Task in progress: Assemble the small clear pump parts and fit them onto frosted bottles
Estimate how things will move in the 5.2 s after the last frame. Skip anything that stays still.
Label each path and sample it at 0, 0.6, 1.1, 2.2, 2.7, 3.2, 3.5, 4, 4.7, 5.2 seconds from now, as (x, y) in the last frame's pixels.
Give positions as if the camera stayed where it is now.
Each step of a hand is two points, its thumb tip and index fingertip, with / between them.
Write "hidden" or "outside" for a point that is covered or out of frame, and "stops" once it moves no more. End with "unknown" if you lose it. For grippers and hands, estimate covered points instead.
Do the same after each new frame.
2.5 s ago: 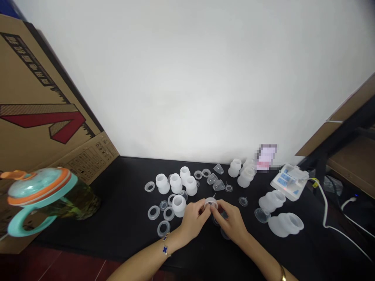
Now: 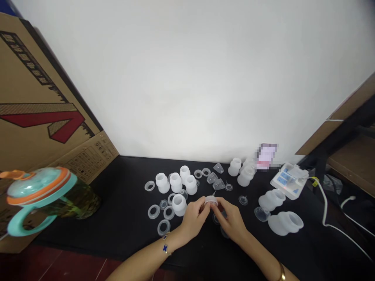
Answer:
left hand: (211, 202)/(209, 212) (211, 202)/(210, 212) (211, 203)/(210, 213) (211, 206)/(208, 216) (211, 205)/(209, 217) (211, 206)/(208, 215) (210, 204)/(207, 214) (210, 202)/(208, 217) (210, 204)/(212, 215) (209, 208)/(208, 220)
right hand: (213, 204)/(210, 206) (213, 205)/(210, 207) (213, 205)/(210, 207) (213, 207)/(208, 204) (213, 207)/(208, 203) (213, 207)/(207, 202) (212, 206)/(207, 202) (212, 205)/(209, 203) (214, 208)/(212, 212) (214, 210)/(215, 216)

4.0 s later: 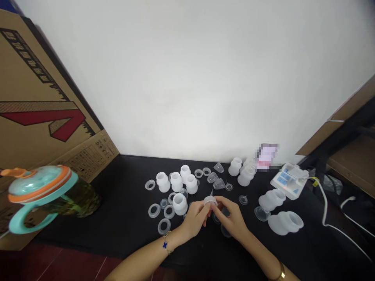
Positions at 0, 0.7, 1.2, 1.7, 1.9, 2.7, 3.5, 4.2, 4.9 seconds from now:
right hand: (212, 205)/(209, 202) (214, 207)/(212, 211) (214, 209)/(215, 215) (214, 209)/(217, 216) (214, 208)/(218, 216) (212, 207)/(218, 217) (213, 210)/(211, 213) (214, 209)/(213, 214) (213, 208)/(216, 215)

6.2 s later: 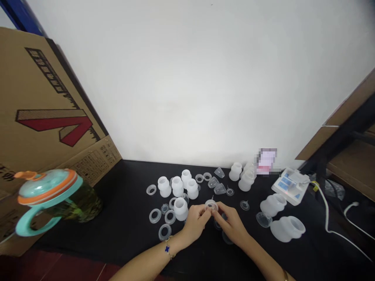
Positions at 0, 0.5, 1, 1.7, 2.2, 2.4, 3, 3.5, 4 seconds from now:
left hand: (211, 207)/(205, 222) (211, 205)/(211, 219) (211, 207)/(209, 222) (212, 212)/(206, 224) (212, 212)/(206, 224) (212, 212)/(206, 224) (215, 208)/(212, 226) (211, 203)/(210, 198) (211, 204)/(214, 203)
right hand: (212, 209)/(214, 217) (214, 207)/(215, 217) (213, 210)/(215, 218) (213, 211)/(219, 220) (213, 211)/(219, 220) (212, 211)/(219, 221) (216, 205)/(213, 202) stops

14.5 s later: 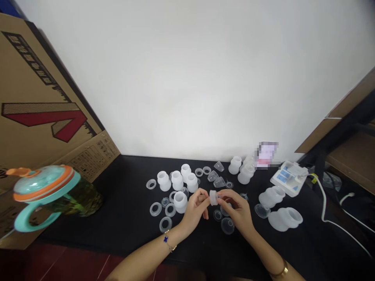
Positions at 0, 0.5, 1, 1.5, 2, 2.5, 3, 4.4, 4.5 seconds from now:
left hand: (211, 196)/(208, 199) (216, 203)/(211, 199) (216, 204)/(213, 198) (217, 204)/(213, 199) (217, 204)/(212, 200) (217, 205)/(212, 200) (217, 205)/(211, 200) (213, 199)/(211, 195) (214, 200)/(213, 197)

